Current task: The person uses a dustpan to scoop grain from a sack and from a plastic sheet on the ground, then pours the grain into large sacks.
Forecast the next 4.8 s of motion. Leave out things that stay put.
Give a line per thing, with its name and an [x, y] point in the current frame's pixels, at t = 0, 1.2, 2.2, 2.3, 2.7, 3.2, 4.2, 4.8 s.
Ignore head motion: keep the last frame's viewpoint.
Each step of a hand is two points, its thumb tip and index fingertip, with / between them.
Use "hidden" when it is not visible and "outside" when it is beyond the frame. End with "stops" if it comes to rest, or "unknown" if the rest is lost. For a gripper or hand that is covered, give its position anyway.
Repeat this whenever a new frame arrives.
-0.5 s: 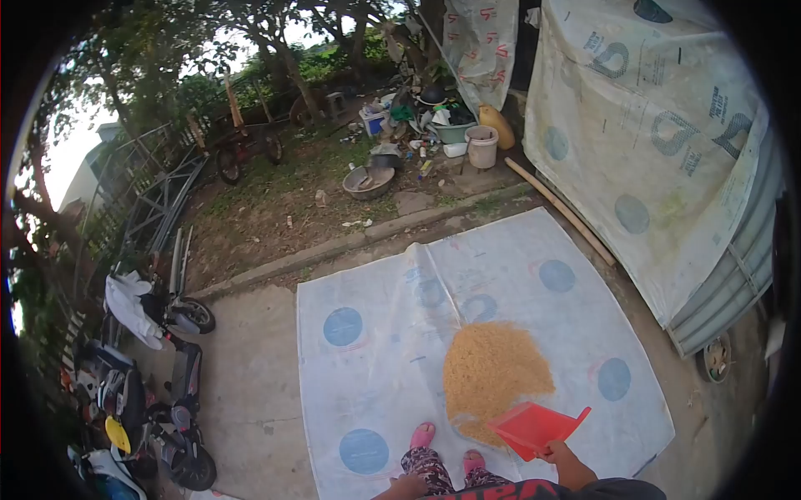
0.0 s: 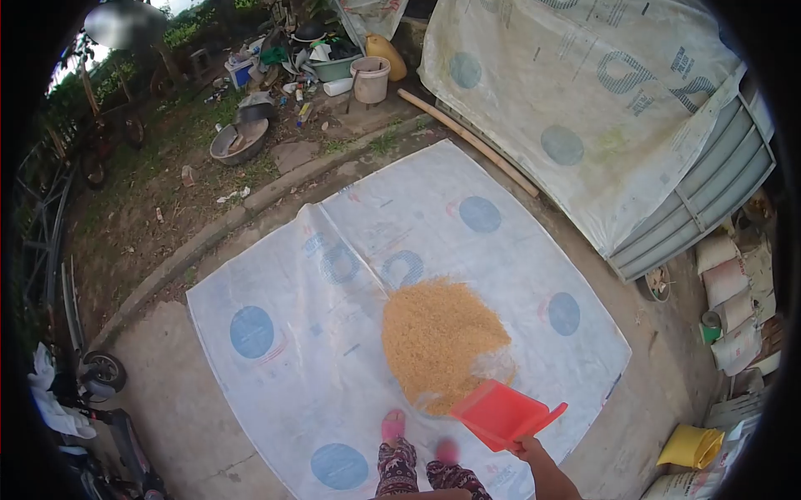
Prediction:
red plastic dustpan: [502, 415] [499, 410] [474, 377] [474, 377] [472, 374] [473, 379] [561, 411] [632, 474]
left hand: [453, 497]/[451, 495] [403, 330]/[392, 320] [453, 345]/[442, 339] [459, 354]/[448, 347] [440, 342]/[440, 340] [427, 339]/[425, 344] [392, 391]/[376, 390] [501, 401]/[485, 397]
right hand: [515, 438]/[515, 433] [504, 433]/[508, 427] [472, 394]/[472, 392] [472, 394]/[472, 392] [479, 398]/[478, 393] [477, 405]/[476, 397] [553, 456]/[554, 445] outside/[613, 498]

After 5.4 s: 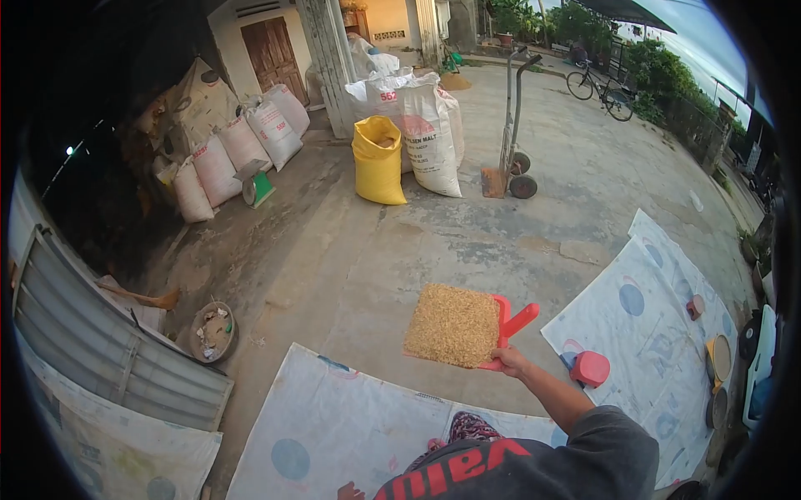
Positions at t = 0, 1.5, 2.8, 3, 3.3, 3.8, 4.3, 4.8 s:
red plastic dustpan: [462, 327] [386, 137] [385, 83] [388, 78] [392, 76] [396, 71] [398, 73] [401, 78]
left hand: [348, 473]/[349, 475] [283, 206]/[283, 208] [336, 95]/[338, 96] [354, 82]/[357, 83] [378, 77]/[380, 78] [396, 82]/[398, 80] [391, 85]/[394, 78] [388, 84]/[391, 78]
right hand: [490, 354]/[486, 343] [389, 147]/[392, 147] [379, 86]/[381, 87] [382, 81]/[384, 83] [385, 77]/[388, 78] [391, 72]/[394, 73] [396, 74]/[399, 76] [403, 75]/[406, 76]

